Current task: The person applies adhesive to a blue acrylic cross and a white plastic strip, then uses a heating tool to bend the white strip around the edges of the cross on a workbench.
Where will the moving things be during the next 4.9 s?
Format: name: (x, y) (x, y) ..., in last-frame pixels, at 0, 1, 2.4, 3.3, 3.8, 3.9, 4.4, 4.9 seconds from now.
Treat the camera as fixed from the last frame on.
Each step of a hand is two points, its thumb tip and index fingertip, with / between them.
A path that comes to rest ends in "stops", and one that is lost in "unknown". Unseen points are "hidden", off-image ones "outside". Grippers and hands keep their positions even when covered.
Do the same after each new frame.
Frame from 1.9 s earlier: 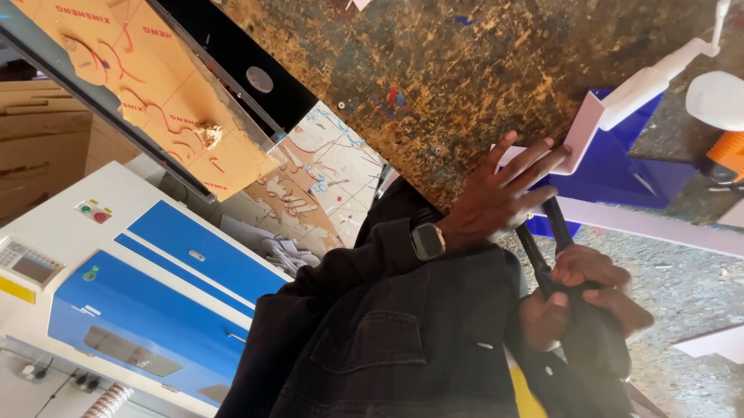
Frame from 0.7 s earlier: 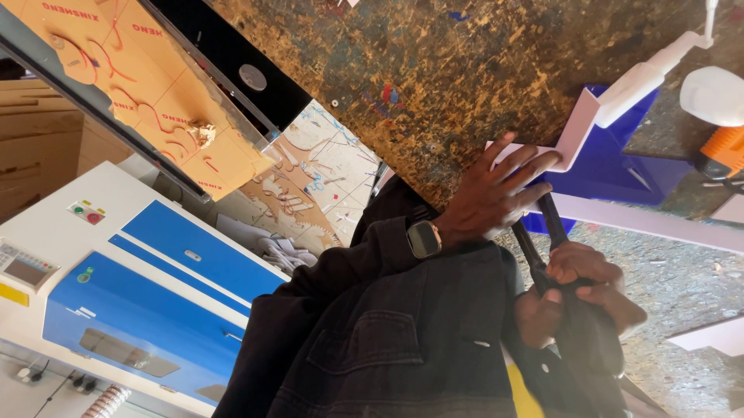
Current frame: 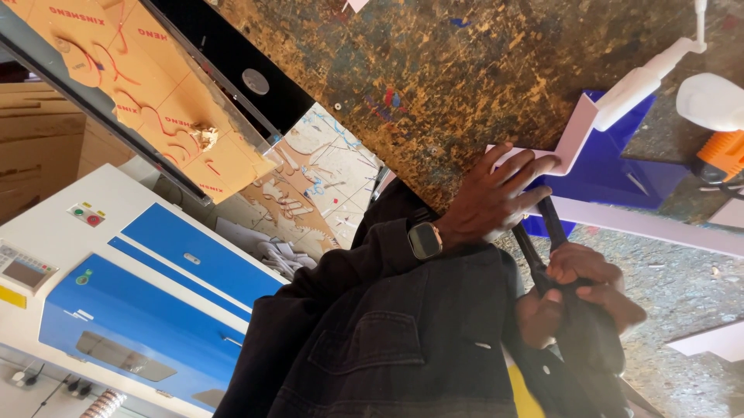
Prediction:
blue acrylic cross: (598, 172) (599, 181) (512, 173) (500, 174) (541, 200) (541, 197) (544, 208) (539, 200)
long bent white plastic strip: (628, 222) (670, 239) (694, 234) (691, 225) (679, 209) (675, 204) stops
black corded heating tongs: (567, 288) hidden outside stops
left hand: (544, 194)/(547, 184) (519, 206)/(541, 188) (499, 226)/(469, 172) (483, 222)/(466, 203) (576, 217)/(587, 173) (570, 213)/(584, 171) (559, 227)/(583, 184) (532, 225)/(576, 174)

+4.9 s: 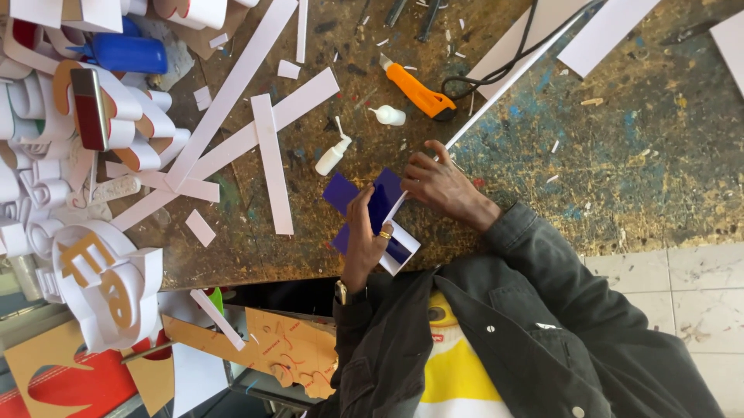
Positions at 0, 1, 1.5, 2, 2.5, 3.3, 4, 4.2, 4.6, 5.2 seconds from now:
blue acrylic cross: (372, 212) (370, 210) (370, 206) (370, 204) (380, 206) (378, 215) (380, 222) (382, 218) (389, 217) (395, 219)
long bent white plastic strip: (459, 136) (455, 135) (451, 132) (449, 132) (459, 144) (453, 145) (464, 154) (460, 156) (455, 150) (486, 126)
left hand: (387, 224)/(375, 188) (385, 220)/(373, 187) (387, 216)/(371, 185) (385, 210)/(371, 184) (375, 216)/(390, 201) (378, 226)/(391, 205) (383, 215)/(386, 203) (393, 254)/(349, 214) (390, 254)/(387, 246) (388, 262)/(391, 252)
right hand: (400, 197)/(409, 186) (402, 178)/(409, 184) (401, 174)/(405, 182) (400, 175)/(405, 183) (411, 192)/(414, 200) (404, 200)/(412, 200) (415, 212)/(417, 213) (419, 212)/(416, 214) (422, 206)/(412, 215) (429, 67)/(432, 59)

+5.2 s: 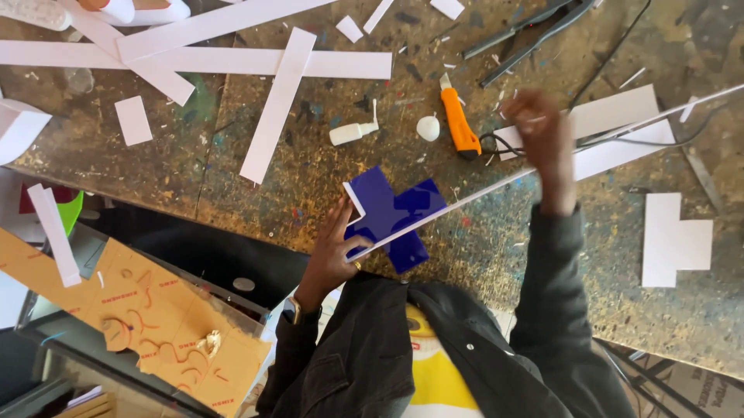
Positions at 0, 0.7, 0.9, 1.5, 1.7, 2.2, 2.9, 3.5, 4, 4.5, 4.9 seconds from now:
blue acrylic cross: (391, 217) (393, 209) (396, 208) (396, 211) (395, 211) (388, 190) stops
long bent white plastic strip: (511, 179) (499, 180) (511, 177) (523, 181) (522, 181) (475, 168) (449, 173) (445, 171) stops
black corded heating tongs: (537, 30) (646, 120) (675, 144) outside outside (266, 217) (306, 183) (311, 192) (316, 196) (311, 194) (308, 192)
left hand: (365, 253)/(373, 245) (371, 241)/(374, 240) (363, 242)/(377, 238) (382, 241)/(373, 233) (385, 237)/(372, 234) (374, 232)/(370, 226) (376, 221)/(373, 228) stops

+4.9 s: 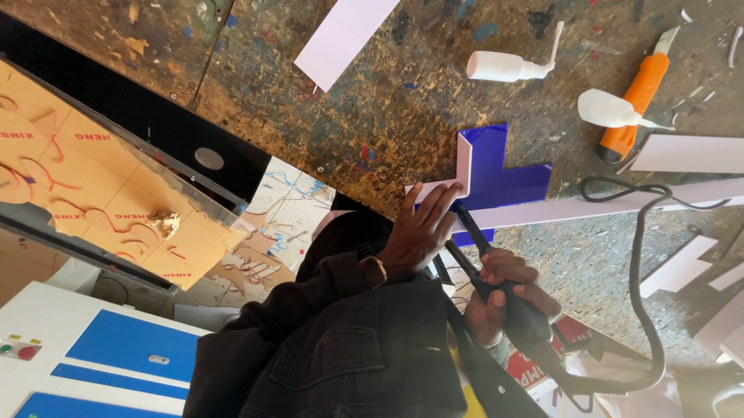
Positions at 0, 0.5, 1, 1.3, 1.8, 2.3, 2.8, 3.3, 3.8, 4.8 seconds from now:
left hand: (455, 211)/(447, 219) (456, 212)/(448, 219) (456, 210)/(447, 220) (458, 209)/(448, 218) (454, 203)/(451, 213) (446, 209)/(466, 204) stops

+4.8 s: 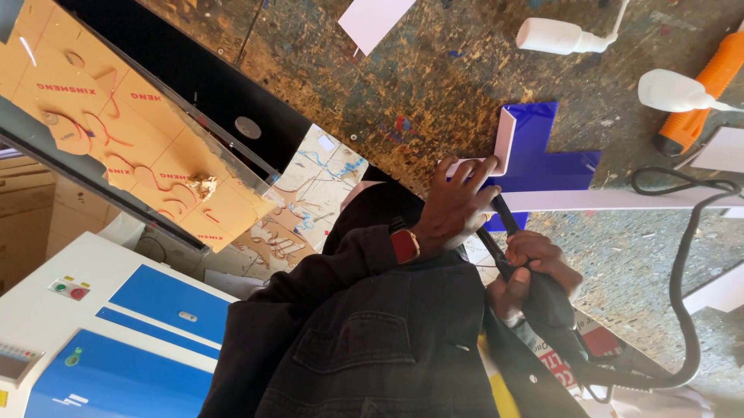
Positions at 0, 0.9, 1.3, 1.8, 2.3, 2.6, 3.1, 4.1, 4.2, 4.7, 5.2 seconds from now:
black corded heating tongs: (534, 282) (534, 278) (534, 278) (534, 277) (534, 277) (534, 278) (536, 278) (552, 278) (552, 278) (545, 279) (542, 279)
left hand: (481, 200)/(495, 186) (482, 201)/(494, 187) (486, 196)/(495, 188) (492, 191)/(492, 189) (488, 194)/(494, 188) (488, 194)/(493, 188) (490, 193)/(493, 189) (492, 182)/(500, 182) (491, 182)/(498, 183) (491, 186)/(498, 186) (501, 186)/(495, 188)
right hand: (522, 275)/(535, 269) (518, 262)/(531, 262) (519, 261)/(532, 262) (518, 264)/(529, 264) (520, 264)/(530, 263) (520, 264)/(532, 264) (522, 265)/(533, 264) (541, 269)/(557, 265) (539, 267)/(555, 263) (530, 273)/(544, 268) (527, 266)/(533, 266)

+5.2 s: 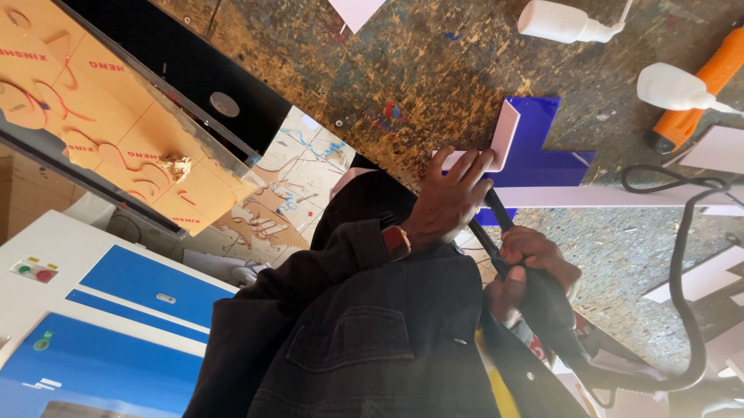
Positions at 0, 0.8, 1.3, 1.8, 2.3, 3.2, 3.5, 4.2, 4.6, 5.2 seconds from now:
blue acrylic cross: (524, 165) (532, 166) (521, 180) (511, 189) (474, 121) (464, 92) (466, 101) (453, 87) (452, 79) (453, 81)
long bent white plastic strip: (602, 197) (631, 205) (687, 227) (671, 226) (619, 224) (579, 242) (580, 253) (570, 244) (572, 244) (584, 238)
black corded heating tongs: (530, 283) (552, 279) outside outside stops
left hand: (491, 182)/(486, 183) (475, 196)/(494, 184) (475, 204)/(478, 196) (476, 204)/(462, 204) (444, 158)/(424, 160) (424, 141)/(414, 138) (430, 148)/(418, 149) (433, 135)/(413, 138) (427, 129)/(413, 131) (427, 131)/(414, 136)
right hand: (517, 271)/(522, 269) (547, 264)/(555, 256) outside (625, 205)/(641, 197) (580, 208)/(587, 209) (519, 221)/(507, 222) (505, 222)/(488, 204) (474, 188)/(459, 159) (477, 189)/(452, 153) (479, 183)/(451, 150)

